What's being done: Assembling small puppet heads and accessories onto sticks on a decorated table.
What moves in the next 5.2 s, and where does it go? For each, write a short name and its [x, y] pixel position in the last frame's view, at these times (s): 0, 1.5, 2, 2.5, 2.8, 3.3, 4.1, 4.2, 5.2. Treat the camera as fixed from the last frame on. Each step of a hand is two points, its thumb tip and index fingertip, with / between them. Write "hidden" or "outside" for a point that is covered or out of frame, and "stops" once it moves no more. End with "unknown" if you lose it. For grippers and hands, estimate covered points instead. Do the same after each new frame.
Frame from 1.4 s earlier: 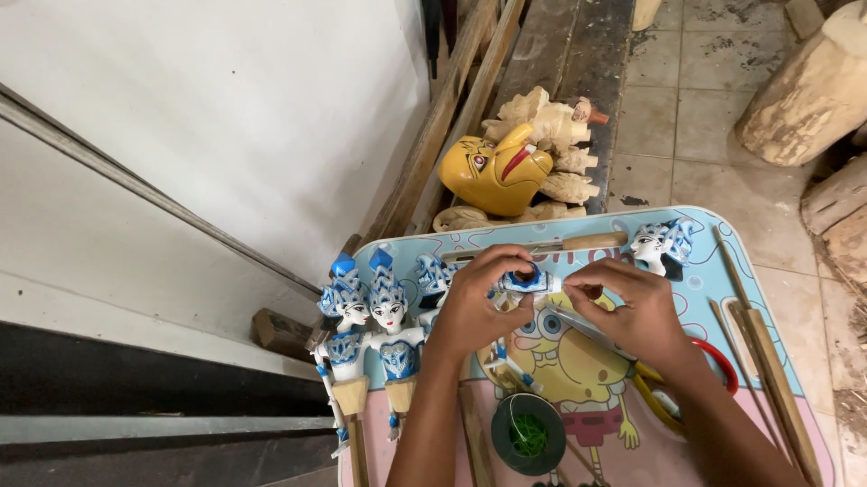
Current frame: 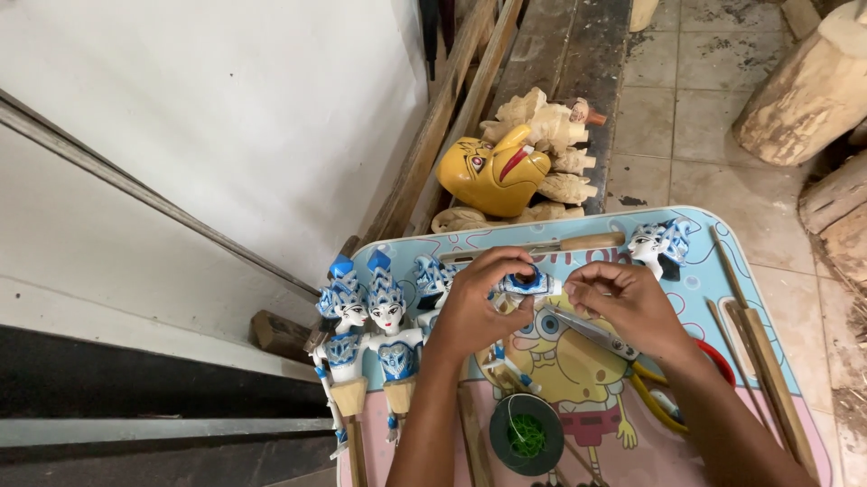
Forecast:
right hand: [572, 291]/[566, 289] [571, 289]/[563, 287] [567, 285]/[559, 278] [569, 287]/[562, 291] [575, 289]/[565, 292] [578, 292]/[569, 294] [574, 289]/[563, 284] [574, 289]/[562, 284] [569, 306]/[555, 273]

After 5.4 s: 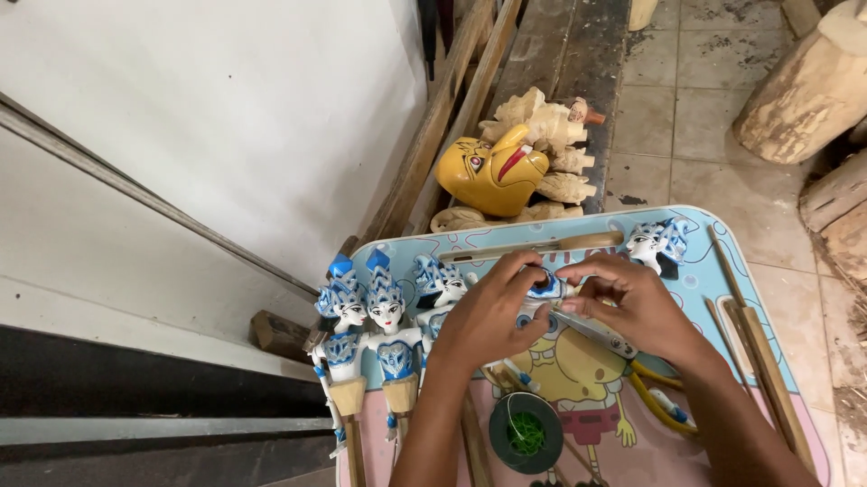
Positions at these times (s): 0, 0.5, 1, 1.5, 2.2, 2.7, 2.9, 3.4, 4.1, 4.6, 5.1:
left hand: [543, 307]/[541, 284] [542, 298]/[542, 278] [534, 290]/[535, 287] [518, 289]/[521, 278] [538, 289]/[533, 283] [543, 303]/[536, 286] [541, 300]/[533, 284] [544, 301]/[539, 288] [539, 295]/[540, 291] [546, 287]/[541, 294] [535, 267]/[539, 266]
right hand: [571, 304]/[559, 272] [582, 299]/[577, 293] [572, 305]/[555, 270] [567, 299]/[552, 271] [583, 289]/[571, 260] [573, 298]/[559, 274] [571, 300]/[558, 273] [573, 301]/[559, 276] [574, 304]/[560, 278] [574, 301]/[563, 273] [574, 298]/[564, 270]

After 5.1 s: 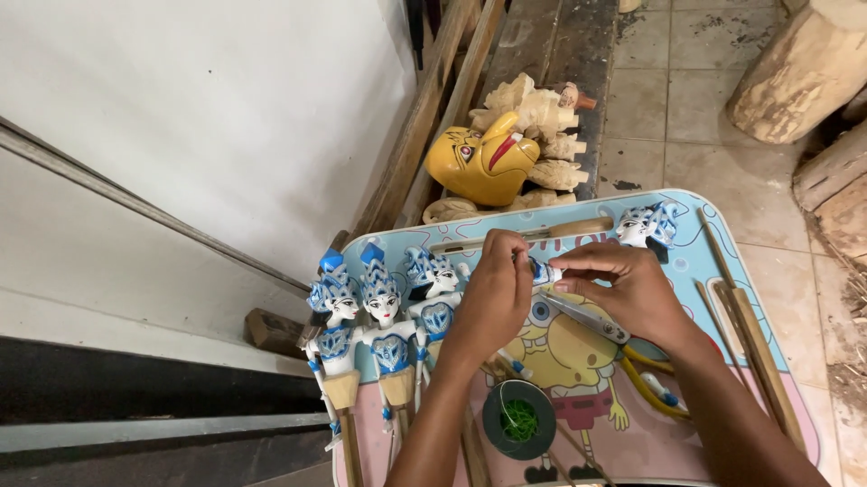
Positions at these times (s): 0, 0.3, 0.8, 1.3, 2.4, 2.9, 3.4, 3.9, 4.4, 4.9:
left hand: [521, 256]/[525, 254] [506, 243]/[518, 241] [517, 263]/[521, 261] [514, 251]/[518, 248] [535, 262]/[537, 251] [535, 263]/[533, 251] [532, 262]/[530, 255] [530, 258]/[535, 253] stops
right hand: [562, 286]/[551, 258] [563, 283]/[555, 258] [561, 282]/[553, 255] [562, 284]/[553, 257] [549, 257]/[536, 241] [540, 259]/[528, 253] [540, 254]/[528, 252] [542, 253]/[534, 249] stops

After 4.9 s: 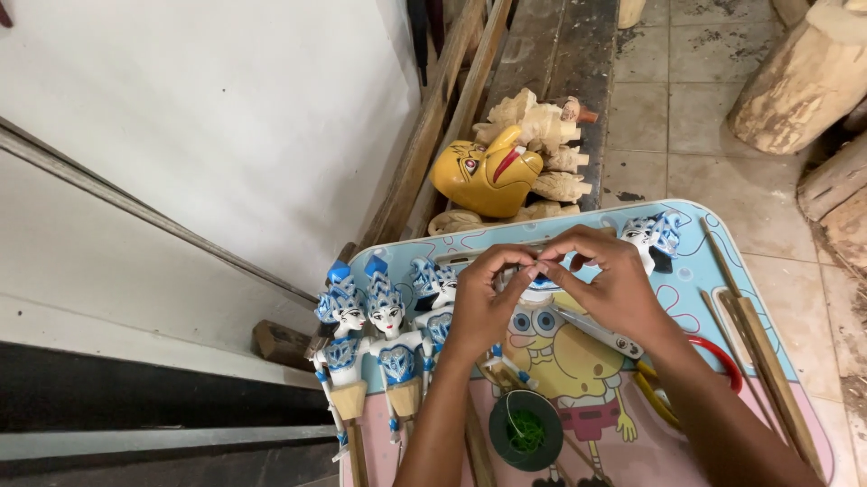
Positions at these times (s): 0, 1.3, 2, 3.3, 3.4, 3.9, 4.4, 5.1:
left hand: [531, 267]/[537, 265] [531, 266]/[537, 266] [528, 266]/[532, 267] [521, 262]/[523, 261] [520, 263]/[522, 261] [517, 259]/[518, 258] [513, 257]/[517, 255] [518, 266]/[522, 266]
right hand: [544, 262]/[539, 259] [547, 256]/[544, 264] [555, 261]/[542, 248] [593, 268]/[591, 266] [595, 268]/[602, 266] [595, 266]/[606, 274] [576, 254]/[573, 248] [578, 289]/[544, 266]

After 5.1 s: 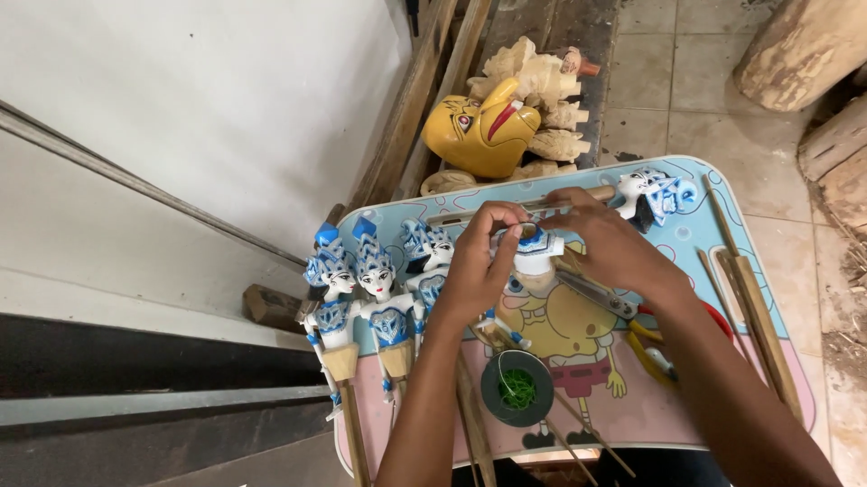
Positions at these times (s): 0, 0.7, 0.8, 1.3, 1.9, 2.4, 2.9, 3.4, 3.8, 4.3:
blue and white headless puppet torso: [534, 253] [502, 226] [502, 229] [482, 224] [484, 225] [497, 233] [526, 248] [513, 252] [541, 265] [546, 273]
left hand: [514, 228]/[518, 228] [459, 204]/[464, 206] [468, 206]/[470, 208] [434, 201]/[442, 205] [438, 202]/[443, 204] [462, 206]/[469, 212] [509, 225]/[511, 226] [478, 220]/[483, 222] [523, 234]/[527, 235] [530, 241]/[533, 239]
right hand: [575, 251]/[540, 228] [559, 233]/[548, 216] [566, 227]/[561, 217] [558, 243]/[552, 239] [533, 272]/[526, 267] [559, 214]/[554, 201] [571, 207]/[568, 194] [577, 193]/[574, 183] [558, 222]/[548, 214] [551, 232]/[540, 224]

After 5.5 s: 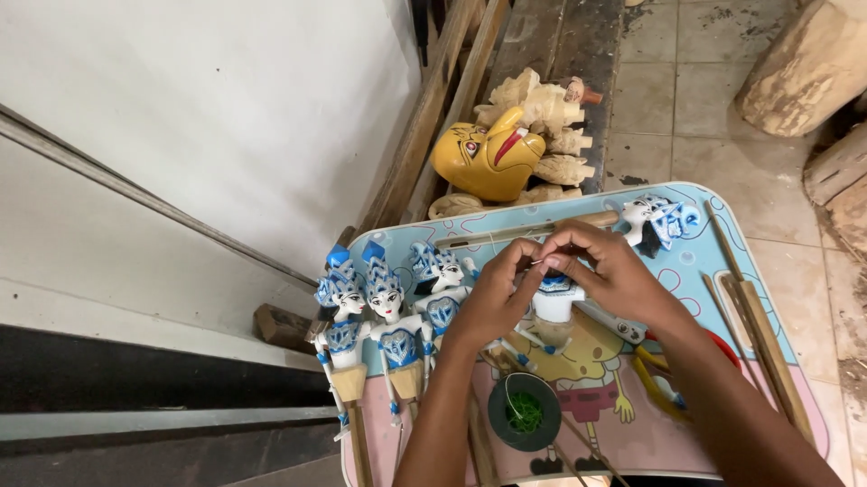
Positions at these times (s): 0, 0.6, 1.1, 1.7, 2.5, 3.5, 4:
left hand: [539, 266]/[544, 266] [539, 264]/[545, 264] [527, 267]/[530, 268] [523, 268]/[524, 266] [530, 251]/[533, 244] [516, 252]/[523, 247] [518, 253]/[525, 250]
right hand: [547, 254]/[541, 255] [558, 243]/[544, 253] [558, 237]/[543, 241] [539, 250]/[530, 256] [549, 247]/[541, 234] [544, 259]/[549, 257] [555, 258]/[541, 249]

